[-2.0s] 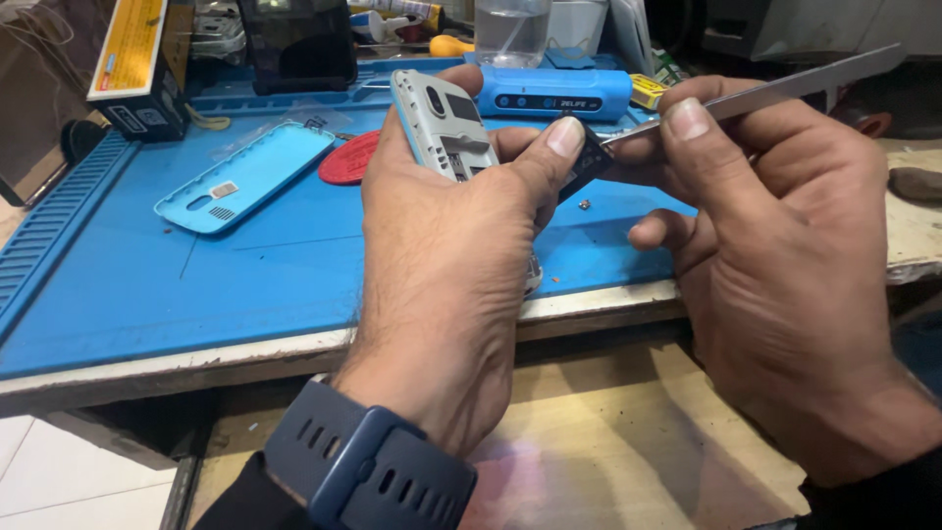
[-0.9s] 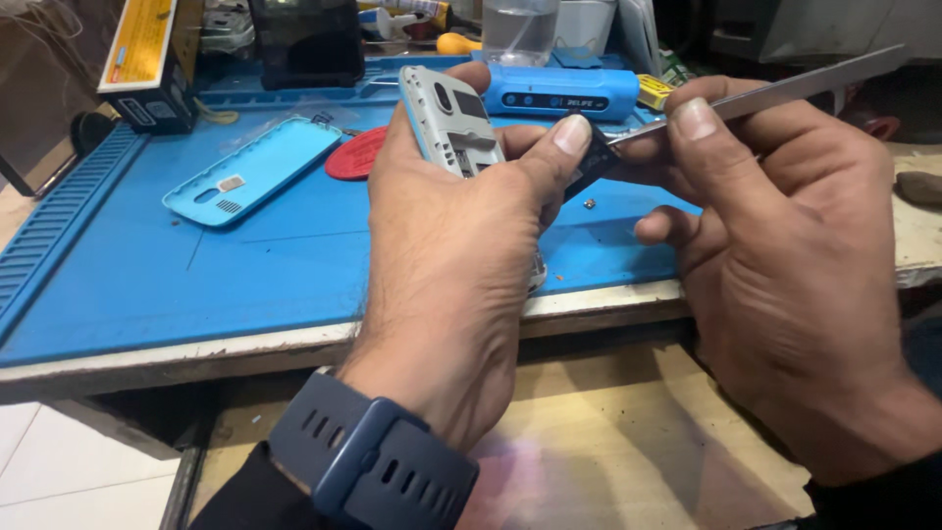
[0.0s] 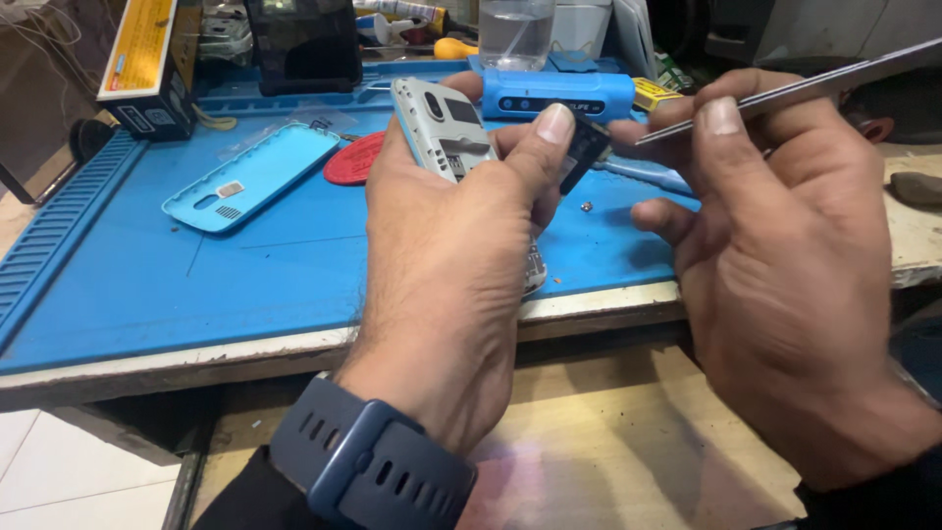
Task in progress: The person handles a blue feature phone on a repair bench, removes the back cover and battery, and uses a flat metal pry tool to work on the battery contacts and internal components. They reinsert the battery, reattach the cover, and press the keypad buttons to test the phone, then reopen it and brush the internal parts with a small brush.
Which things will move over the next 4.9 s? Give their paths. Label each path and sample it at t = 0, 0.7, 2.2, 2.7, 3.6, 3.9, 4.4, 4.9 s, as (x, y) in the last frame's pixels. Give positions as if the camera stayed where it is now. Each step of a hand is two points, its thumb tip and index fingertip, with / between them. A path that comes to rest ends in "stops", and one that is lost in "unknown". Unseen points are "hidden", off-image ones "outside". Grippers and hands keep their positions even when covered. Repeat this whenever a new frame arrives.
blue feature phone: (461, 166) (462, 169) (475, 193) (478, 190) (474, 181) (480, 181) (486, 180) (493, 181)
black phone battery: (580, 150) (575, 144) (621, 133) (651, 122) (522, 154) (532, 147) (517, 168) (516, 170)
flat metal pry tool: (790, 93) (633, 124) (588, 179) (588, 179) hidden hidden hidden hidden
left hand: (560, 123)/(480, 88) (555, 115)/(469, 84) (401, 124)/(497, 118) (405, 119)/(495, 112) (410, 108)/(488, 115) (420, 102)/(500, 114) (418, 97)/(504, 121) (421, 95)/(506, 119)
right hand: (724, 108)/(698, 98) (658, 173)/(681, 189) (650, 128)/(636, 84) (650, 123)/(612, 132) (532, 140)/(560, 86) (531, 140)/(556, 81) (523, 170)/(543, 113) (517, 183)/(523, 121)

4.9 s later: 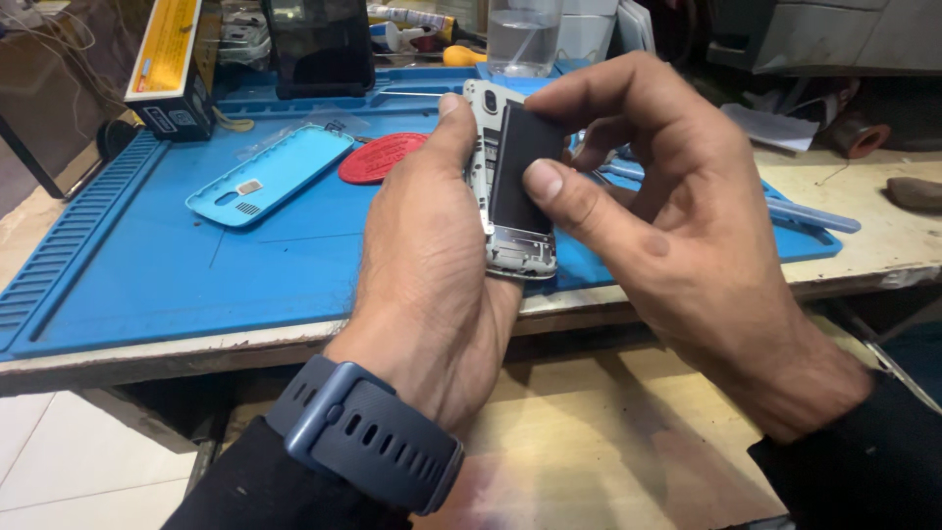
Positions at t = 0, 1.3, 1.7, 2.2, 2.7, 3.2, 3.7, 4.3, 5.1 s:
blue feature phone: (503, 181) (507, 187) (500, 191) (502, 195) (503, 196) (517, 205) (527, 208) (529, 232) (532, 162)
black phone battery: (527, 169) (519, 182) (503, 186) (508, 192) (506, 193) (520, 202) (531, 203) (534, 236) hidden
left hand: (436, 98)/(517, 122) (435, 102)/(515, 132) (426, 115)/(508, 126) (430, 121)/(507, 145) (438, 108)/(528, 130) (451, 111)/(524, 149) (496, 92)/(561, 148) (488, 131)/(518, 169) (494, 91)/(517, 73)
right hand: (528, 182)/(534, 123) (521, 197)/(521, 140) (519, 188)/(502, 137) (516, 197)/(508, 145) (528, 182)/(513, 144) (527, 178)/(517, 151) (537, 188)/(530, 149) (528, 190)/(515, 169) (525, 201)/(524, 126)

